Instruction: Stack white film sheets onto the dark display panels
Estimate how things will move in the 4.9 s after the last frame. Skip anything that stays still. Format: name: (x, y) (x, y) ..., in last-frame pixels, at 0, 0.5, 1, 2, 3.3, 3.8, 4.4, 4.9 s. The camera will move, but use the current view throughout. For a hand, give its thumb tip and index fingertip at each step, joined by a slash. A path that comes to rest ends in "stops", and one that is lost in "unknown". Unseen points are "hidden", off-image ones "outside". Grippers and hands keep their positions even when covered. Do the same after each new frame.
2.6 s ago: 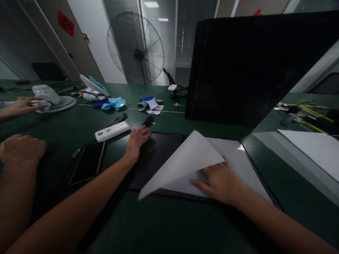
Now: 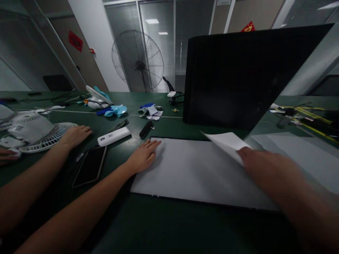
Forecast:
opaque white sheet: (233, 145) (203, 169) (195, 167) stops
translucent glossy film: hidden hidden hidden outside (194, 177) (194, 177) (194, 177) hidden
translucent glossy film: hidden hidden hidden hidden (279, 143) (262, 152) (239, 164) (203, 168)
left hand: (155, 154)/(160, 144) (158, 153)/(156, 138) (158, 153)/(160, 145) (160, 154)/(159, 145) (157, 152)/(155, 144) stops
right hand: (246, 160)/(243, 158) (186, 202)/(179, 190) (200, 176)/(195, 169) (281, 155)/(291, 154) (267, 142)/(282, 137) unknown

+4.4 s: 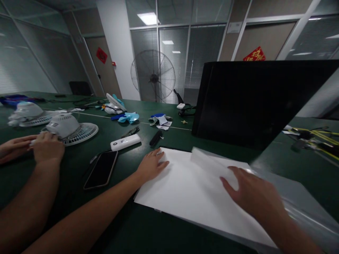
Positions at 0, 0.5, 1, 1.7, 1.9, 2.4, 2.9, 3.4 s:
opaque white sheet: (199, 187) (199, 187) (199, 187) (199, 187) (199, 187) (199, 187) (206, 183) (209, 180)
translucent glossy film: (254, 187) (215, 187) (209, 186) (208, 185) (207, 185) (206, 184) (207, 183) (210, 180)
left hand: (167, 161)/(164, 154) (167, 164)/(163, 152) (165, 160)/(164, 153) (163, 159)/(164, 153) (163, 158)/(164, 152) (163, 159)/(164, 153) (161, 154)/(163, 152) (155, 156)/(161, 153)
right hand: (226, 178)/(231, 171) (194, 217)/(192, 187) (194, 231)/(187, 193) (194, 226)/(185, 205) (194, 226)/(187, 201) (194, 221)/(190, 206) (205, 235)/(192, 220) (217, 234)/(200, 214)

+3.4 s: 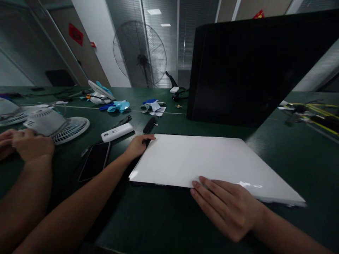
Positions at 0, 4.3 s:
opaque white sheet: (202, 161) outside
translucent glossy film: (204, 161) outside
left hand: (149, 143)/(155, 139) (168, 158)/(174, 152)
right hand: (210, 209)/(193, 194) outside

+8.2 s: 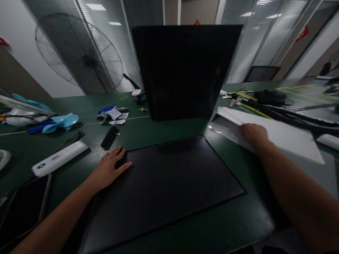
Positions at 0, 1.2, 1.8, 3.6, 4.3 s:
grey-white diffuser film: (254, 140) (253, 131) (168, 183) (165, 167) (165, 167)
translucent glossy film: (275, 134) (275, 134) (275, 134) (210, 131) (171, 166)
left hand: (130, 163)/(126, 149) (130, 163)/(126, 150) (127, 159)/(124, 148) (120, 160)/(124, 152) (125, 162)/(119, 149)
right hand: (239, 132)/(244, 129) (239, 130)/(231, 119) outside/(154, 217) (218, 135)/(224, 139) (169, 206)/(158, 181)

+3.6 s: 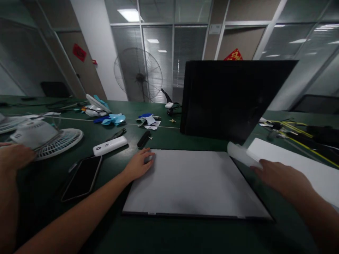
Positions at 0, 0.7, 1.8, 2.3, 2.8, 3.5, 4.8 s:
opaque white sheet: (299, 164) (299, 164) (278, 156) (256, 166) (215, 184) (194, 183) (196, 180)
translucent glossy film: (246, 158) (201, 182) (195, 181) (195, 181) (195, 181) hidden hidden
left hand: (152, 161)/(155, 155) (155, 164)/(152, 151) (150, 161)/(153, 154) (150, 161)/(153, 155) (151, 159)/(153, 154) (156, 167)/(154, 154) (157, 161)/(155, 155)
right hand: (255, 165)/(262, 172) (193, 224)/(184, 192) (257, 160)/(265, 158) unknown

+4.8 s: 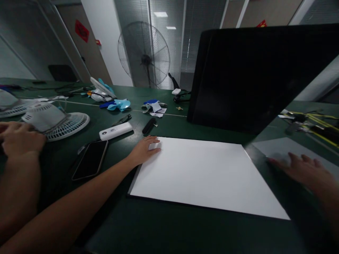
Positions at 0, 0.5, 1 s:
translucent glossy film: hidden (286, 157) (225, 181)

